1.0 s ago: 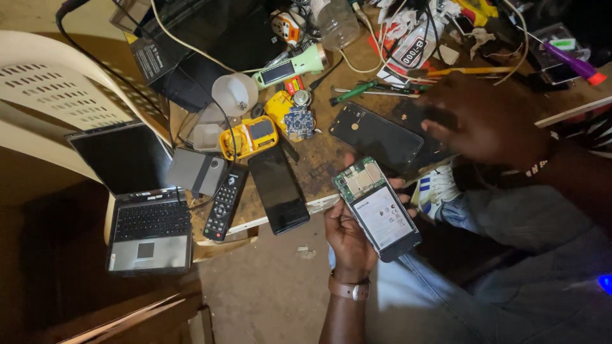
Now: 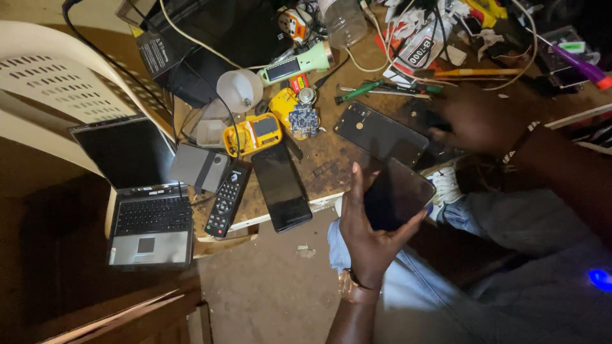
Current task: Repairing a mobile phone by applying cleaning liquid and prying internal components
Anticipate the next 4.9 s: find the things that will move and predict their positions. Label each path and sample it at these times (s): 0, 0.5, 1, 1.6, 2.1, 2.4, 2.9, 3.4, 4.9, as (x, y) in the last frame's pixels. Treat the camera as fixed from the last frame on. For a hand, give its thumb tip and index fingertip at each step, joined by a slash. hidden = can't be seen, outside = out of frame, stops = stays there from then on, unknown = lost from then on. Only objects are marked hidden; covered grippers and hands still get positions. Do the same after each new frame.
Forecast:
opened Nokia phone with exposed battery: (396, 195) (367, 204) (385, 210) (397, 216) (397, 216) (391, 214) stops
small black motherboard cover plate: (424, 118) (424, 99) (417, 151) (413, 168) (409, 162) (397, 162) (385, 168) (374, 184) (376, 186)
left hand: (423, 211)/(355, 167) (331, 200)/(368, 163) (342, 197)/(390, 171) (354, 196)/(393, 168) (353, 196)/(397, 171) (348, 194)/(393, 170) (345, 194)/(393, 177) (345, 194)/(358, 160) (373, 198)/(367, 164)
right hand: (431, 132)/(426, 107) (447, 93)/(441, 103) (420, 153)/(414, 141) (408, 167)/(384, 153) (416, 156)/(410, 140) (412, 169)/(391, 145) (408, 195)/(388, 146) (402, 206)/(381, 164) (392, 181)/(398, 186)

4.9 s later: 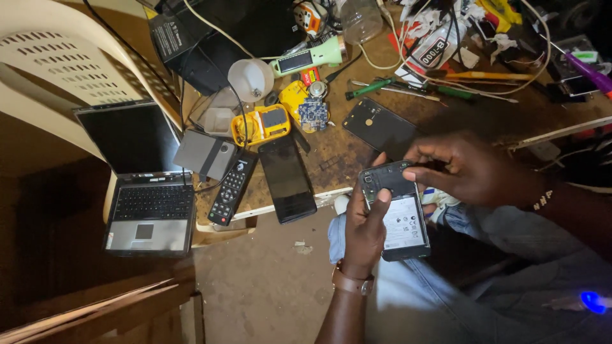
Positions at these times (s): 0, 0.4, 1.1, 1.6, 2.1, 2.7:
left hand: (385, 192)/(379, 159) (381, 190)/(372, 154) (383, 188)/(372, 156) (369, 190)/(367, 152) (371, 187)/(377, 154) (386, 193)/(385, 158)
right hand: (405, 176)/(410, 181) (409, 190)/(395, 174) (406, 196)/(397, 169) (405, 193)/(397, 171) (399, 165)/(404, 179) (395, 177)/(393, 174)

